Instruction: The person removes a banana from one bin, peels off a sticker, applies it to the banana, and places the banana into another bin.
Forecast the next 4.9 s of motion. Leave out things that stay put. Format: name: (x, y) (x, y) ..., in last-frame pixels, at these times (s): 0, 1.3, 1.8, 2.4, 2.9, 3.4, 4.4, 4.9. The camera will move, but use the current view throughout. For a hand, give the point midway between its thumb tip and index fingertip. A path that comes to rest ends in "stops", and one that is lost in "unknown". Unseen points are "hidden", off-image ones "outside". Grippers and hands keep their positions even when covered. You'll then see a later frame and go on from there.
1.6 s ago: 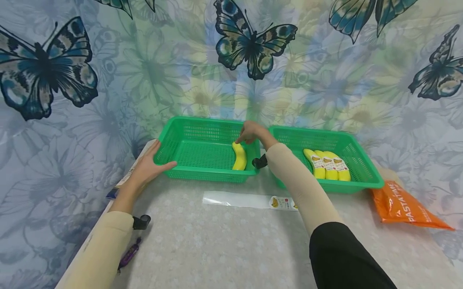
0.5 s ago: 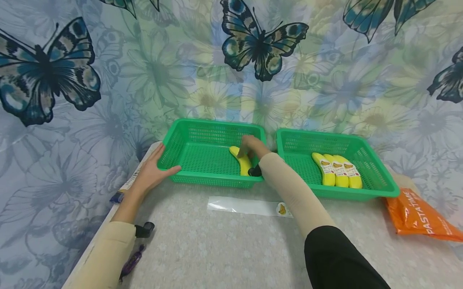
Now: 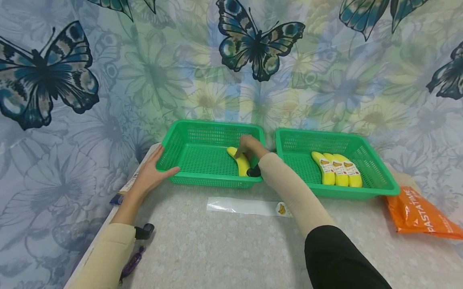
yellow banana: (242, 161) (263, 152) (275, 164) (282, 212) (281, 241) (282, 245) stops
right hand: (233, 154) (256, 144) (267, 155) (272, 196) (273, 226) (273, 231) stops

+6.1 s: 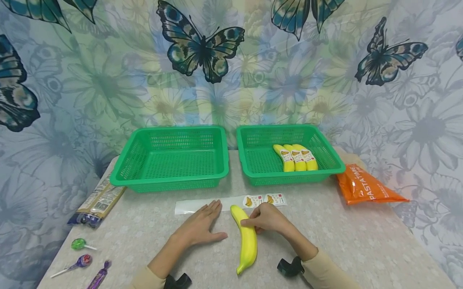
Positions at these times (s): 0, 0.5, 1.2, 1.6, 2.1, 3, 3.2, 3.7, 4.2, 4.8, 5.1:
white sticker with banana picture: (253, 201) (253, 201) (249, 201) (248, 203) (255, 202) (259, 206) (256, 211) (249, 223) (245, 230) stops
right hand: (239, 224) (244, 206) (244, 201) (242, 200) (247, 197) (255, 199) (253, 204) (246, 213) (242, 221) stops

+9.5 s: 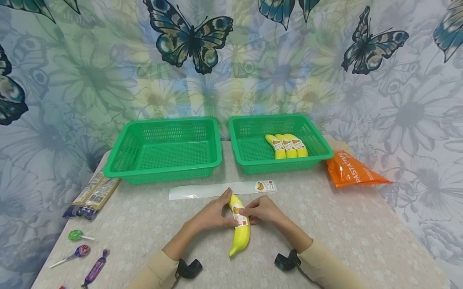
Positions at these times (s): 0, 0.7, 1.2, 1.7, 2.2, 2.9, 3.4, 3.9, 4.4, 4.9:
yellow banana: (242, 224) (241, 225) (241, 225) (241, 226) (249, 221) (276, 199) (271, 144) (262, 137) (265, 145) (268, 150)
white sticker with banana picture: (240, 216) (240, 218) (239, 218) (239, 219) (246, 213) (270, 191) (267, 139) (258, 131) (263, 141) (266, 146)
right hand: (235, 213) (235, 213) (235, 215) (234, 215) (241, 210) (264, 185) (262, 136) (254, 130) (258, 138) (262, 143)

